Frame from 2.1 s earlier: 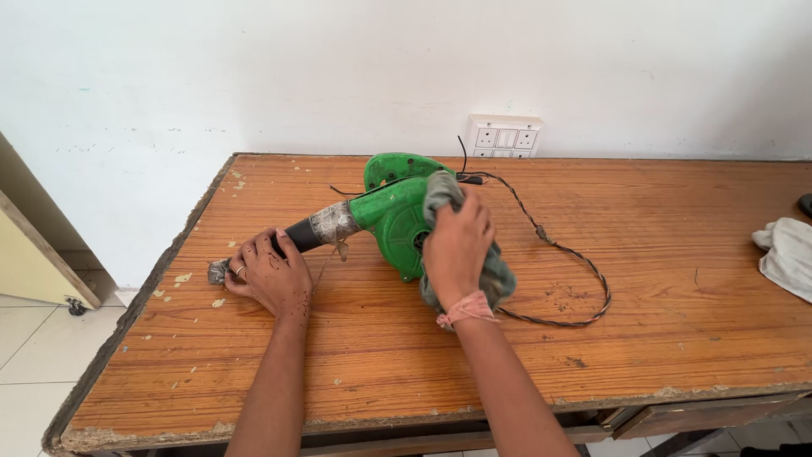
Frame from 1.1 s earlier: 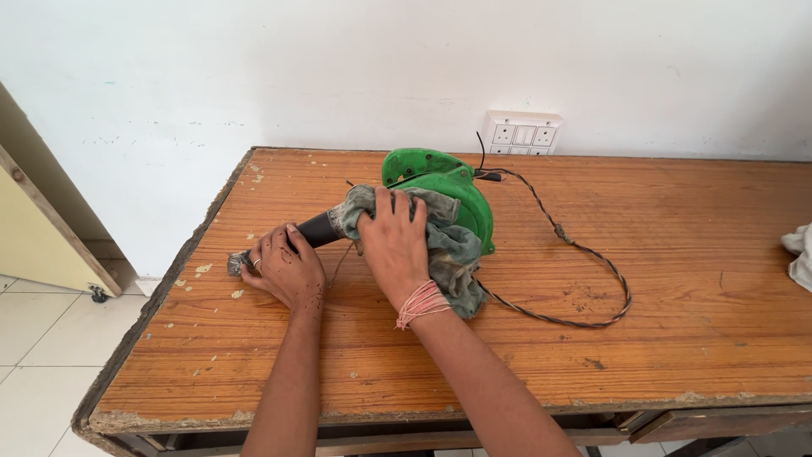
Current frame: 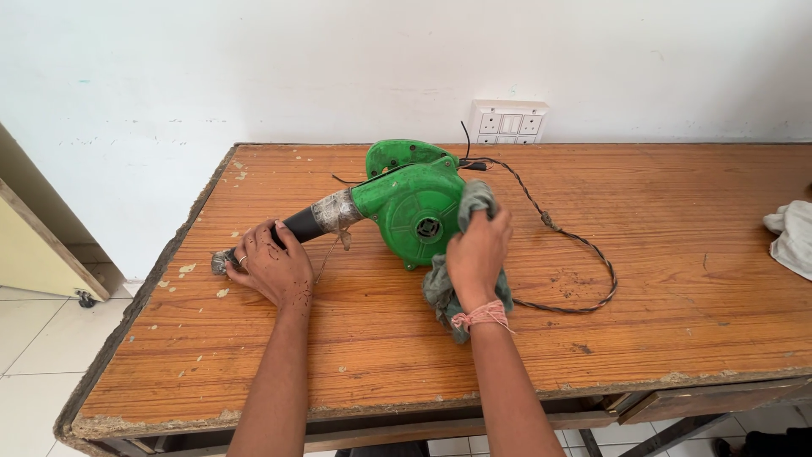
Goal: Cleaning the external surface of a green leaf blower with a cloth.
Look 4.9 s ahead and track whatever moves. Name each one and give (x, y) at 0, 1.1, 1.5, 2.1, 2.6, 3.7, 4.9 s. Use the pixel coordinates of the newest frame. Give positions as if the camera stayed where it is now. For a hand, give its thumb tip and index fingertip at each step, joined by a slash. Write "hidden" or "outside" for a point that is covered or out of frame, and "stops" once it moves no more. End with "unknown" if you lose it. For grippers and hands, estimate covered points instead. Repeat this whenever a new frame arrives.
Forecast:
grey-green cloth: (466, 264) (465, 238) (429, 232) (441, 226) (460, 250) (483, 255) (471, 275)
right hand: (461, 234)/(476, 209) (442, 211)/(444, 187) (373, 226)/(374, 222) (384, 211)/(385, 207) (447, 219)/(455, 193) (469, 221)/(466, 192) (460, 244)/(481, 224)

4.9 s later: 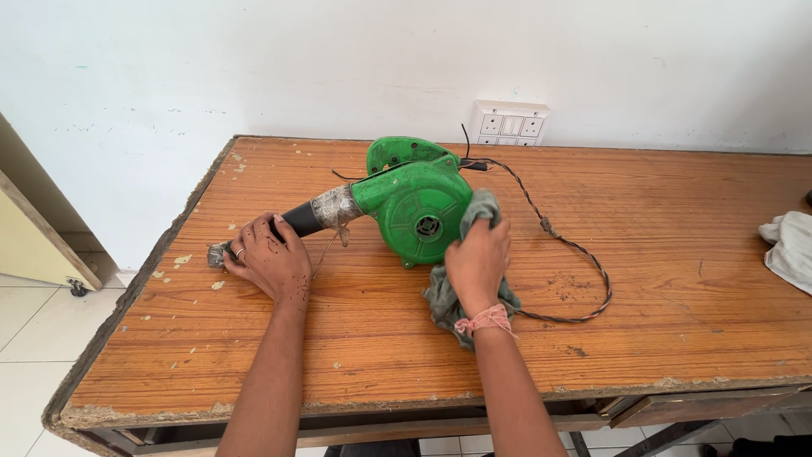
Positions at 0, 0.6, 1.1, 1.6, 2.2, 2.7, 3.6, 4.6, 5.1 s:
grey-green cloth: (469, 273) (425, 227) (382, 251) (451, 236) (472, 282) (472, 284) (441, 225) (474, 246) (391, 254)
right hand: (459, 242)/(481, 223) (371, 214)/(374, 209) (320, 253)/(323, 247) (411, 200)/(410, 197) (469, 251)/(485, 224) (470, 251)/(487, 230) (388, 213)/(389, 207) (442, 207)/(441, 203) (333, 246)/(338, 234)

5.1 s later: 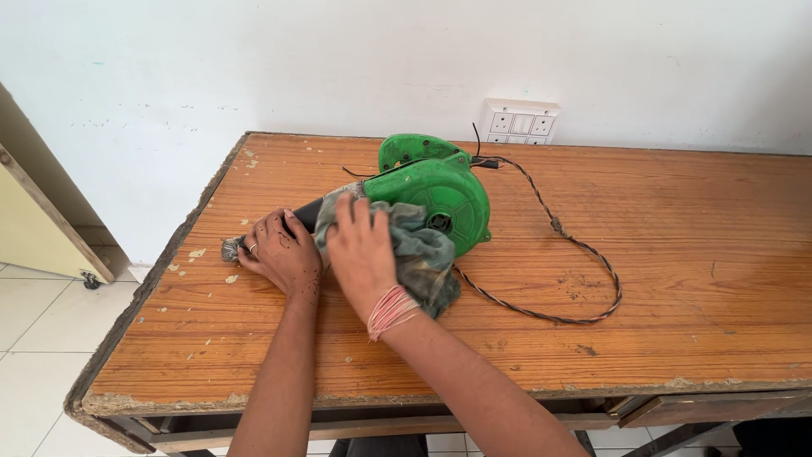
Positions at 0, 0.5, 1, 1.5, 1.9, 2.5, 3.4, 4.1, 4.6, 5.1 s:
grey-green cloth: (400, 248) (447, 224) (483, 272) (484, 251) (480, 291) (461, 226) (480, 258) (475, 268) (473, 239) (434, 218)
right hand: (342, 240)/(347, 228) (398, 206)/(401, 204) (484, 240)/(487, 217) (474, 209)/(473, 190) (477, 262)/(488, 240) (413, 198)/(416, 198) (474, 210)/(473, 196) (476, 232)/(484, 211) (449, 204)/(450, 187) (381, 205)/(383, 203)

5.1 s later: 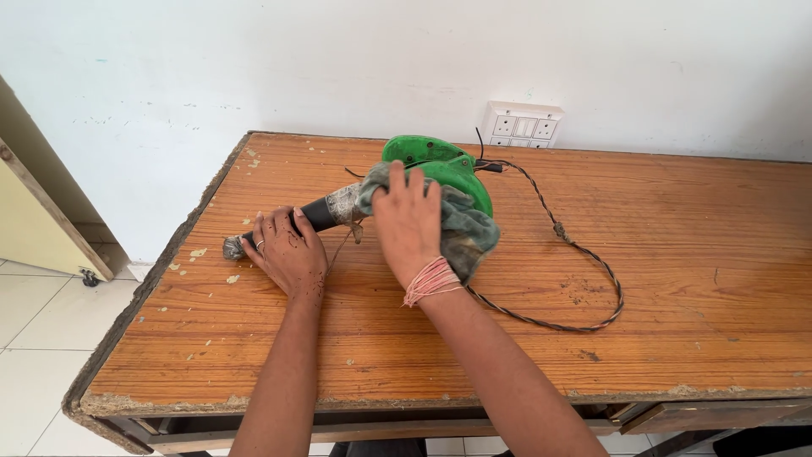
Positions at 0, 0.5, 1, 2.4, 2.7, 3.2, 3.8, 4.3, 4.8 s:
grey-green cloth: (441, 221) (433, 225) (465, 218) (489, 250) (489, 272) (477, 232) (488, 283) (483, 285) (475, 284)
right hand: (389, 207)/(391, 205) (377, 213)/(382, 209) (418, 198)/(420, 194) (478, 213)/(469, 197) (492, 241)/(495, 214) (441, 200)/(439, 198) (498, 251)/(501, 228) (480, 257)/(497, 240) (477, 258)/(498, 234)

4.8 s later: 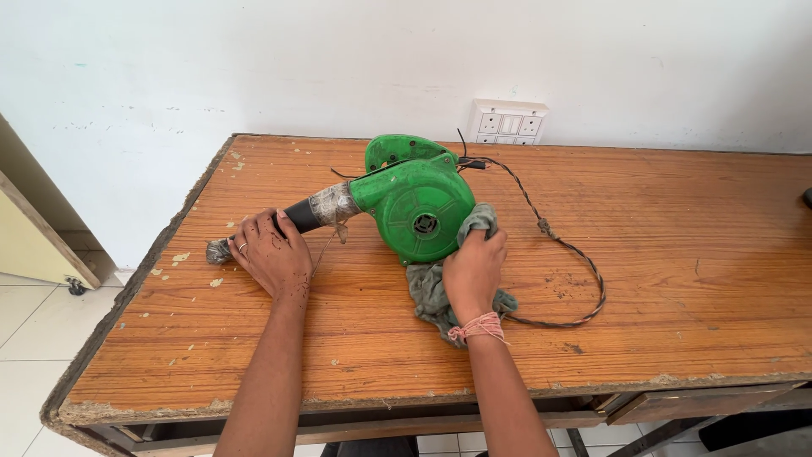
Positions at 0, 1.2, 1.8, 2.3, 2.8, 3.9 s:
grey-green cloth: (458, 279) (463, 267) (453, 219) (412, 225) (479, 268) (468, 245)
right hand: (460, 254)/(480, 230) (463, 236)/(470, 209) (405, 194)/(408, 196) (364, 217)/(368, 214) (470, 227)/(464, 214) (439, 207)/(438, 200)

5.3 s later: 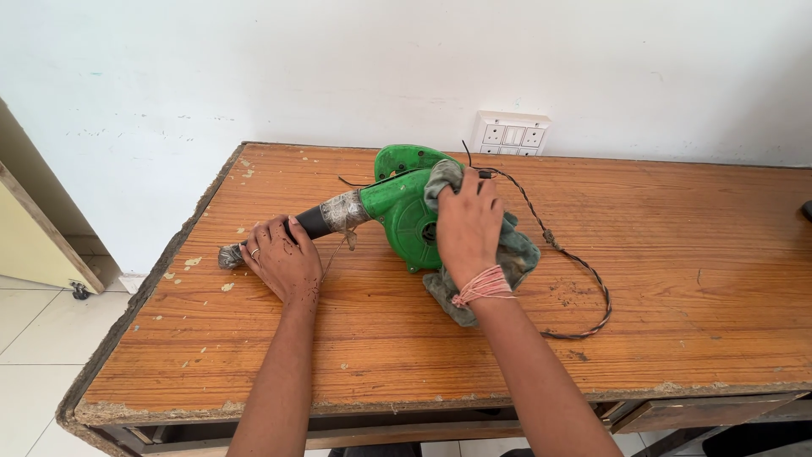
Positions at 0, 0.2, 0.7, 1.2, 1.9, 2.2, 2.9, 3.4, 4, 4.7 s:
grey-green cloth: (480, 249) (458, 226) (478, 253) (459, 232) (478, 259) (446, 221) (497, 261) (473, 229) (487, 255) (449, 226)
right hand: (453, 210)/(451, 203) (411, 205)/(410, 203) (456, 211)/(450, 204) (410, 214)/(412, 217) (467, 222)/(462, 206) (398, 216)/(397, 211) (485, 230)/(482, 222) (426, 209)/(425, 207) (462, 217)/(458, 210) (398, 215)/(398, 212)

